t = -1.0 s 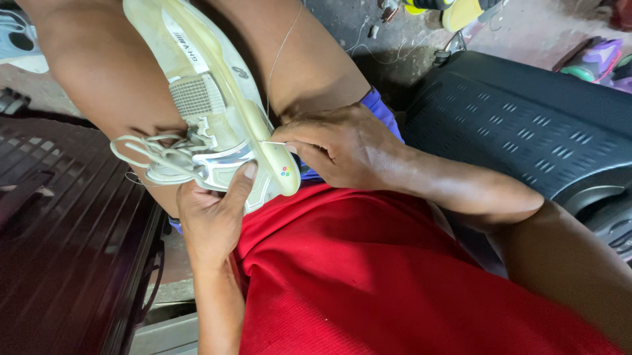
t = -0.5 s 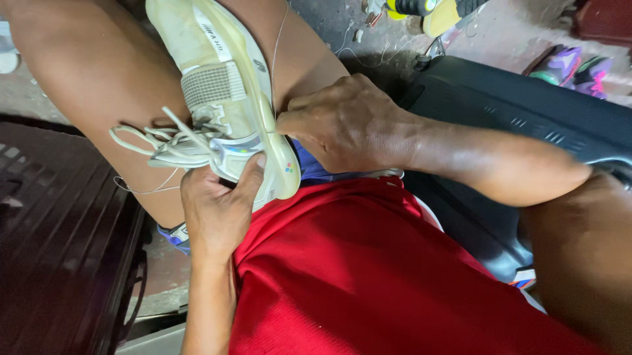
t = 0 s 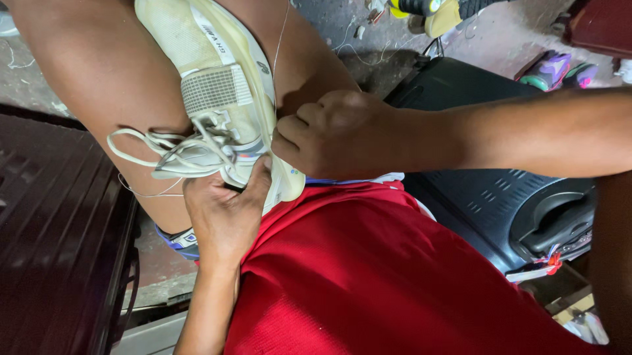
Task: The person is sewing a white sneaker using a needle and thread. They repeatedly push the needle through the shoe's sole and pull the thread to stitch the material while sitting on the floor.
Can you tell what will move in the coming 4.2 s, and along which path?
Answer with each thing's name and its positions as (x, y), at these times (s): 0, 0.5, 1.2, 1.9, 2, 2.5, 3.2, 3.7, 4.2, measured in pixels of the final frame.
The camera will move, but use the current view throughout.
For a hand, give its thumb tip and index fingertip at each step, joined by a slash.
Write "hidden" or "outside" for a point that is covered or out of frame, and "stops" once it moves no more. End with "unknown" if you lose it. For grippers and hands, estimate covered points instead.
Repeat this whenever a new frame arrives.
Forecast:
white sneaker: (225, 106) (221, 105) (224, 105) (224, 108) (229, 115) (245, 106) stops
sewing awl needle: hidden hidden hidden hidden hidden (322, 112) (325, 114) (312, 120) hidden
white thread: (276, 54) (276, 54) (276, 54) (276, 54) (267, 81) (225, 195) (239, 212) (301, 46) (296, 48)
left hand: (265, 160)/(261, 151) (265, 159)/(260, 151) (268, 159)/(263, 156) (271, 157)/(263, 158) (274, 166)/(262, 159) (194, 215)/(188, 208) (248, 237)/(237, 234) (234, 150)/(237, 153) (254, 150)/(261, 153)
right hand: (296, 148)/(299, 138) (288, 131)/(296, 130) (285, 138)/(288, 128) (280, 151)/(278, 128) (285, 147)/(281, 129) (310, 126)/(309, 118) (305, 128)/(310, 117) (305, 133)/(304, 124) (307, 138)/(301, 128)

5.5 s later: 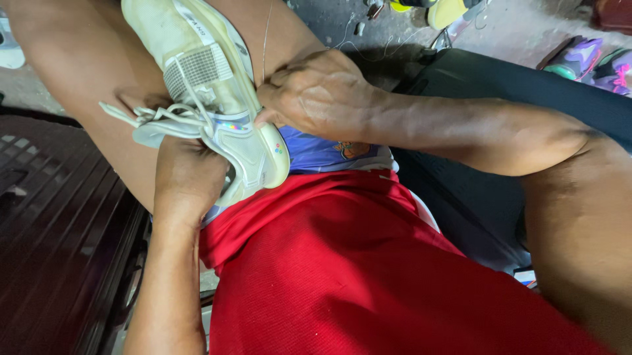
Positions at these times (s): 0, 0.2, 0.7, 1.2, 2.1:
sewing awl needle: hidden hidden (266, 105) (270, 100) (277, 91)
right hand: (260, 131)/(285, 96) (261, 128)/(290, 92) (289, 104)/(281, 94) (284, 112)/(276, 98) (276, 108)/(295, 76)

